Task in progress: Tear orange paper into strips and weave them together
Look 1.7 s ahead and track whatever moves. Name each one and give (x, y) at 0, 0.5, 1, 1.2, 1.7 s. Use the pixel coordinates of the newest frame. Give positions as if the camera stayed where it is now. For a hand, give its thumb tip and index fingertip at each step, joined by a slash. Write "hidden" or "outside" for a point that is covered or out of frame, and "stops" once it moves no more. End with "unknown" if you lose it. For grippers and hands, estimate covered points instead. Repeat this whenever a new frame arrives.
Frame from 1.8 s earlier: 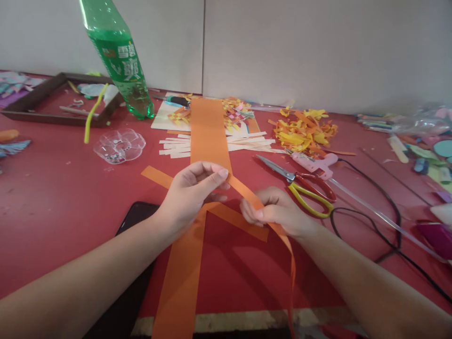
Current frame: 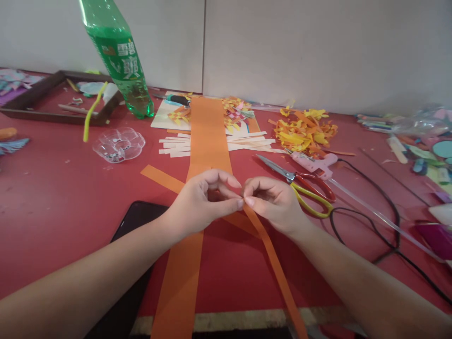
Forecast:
narrow orange paper strip: (268, 245) (270, 245) (263, 241) (262, 237) (268, 243)
left hand: (246, 202)/(236, 190) (246, 203)/(238, 191) (234, 183)/(224, 175) (227, 175)/(218, 166) (243, 199)/(233, 188)

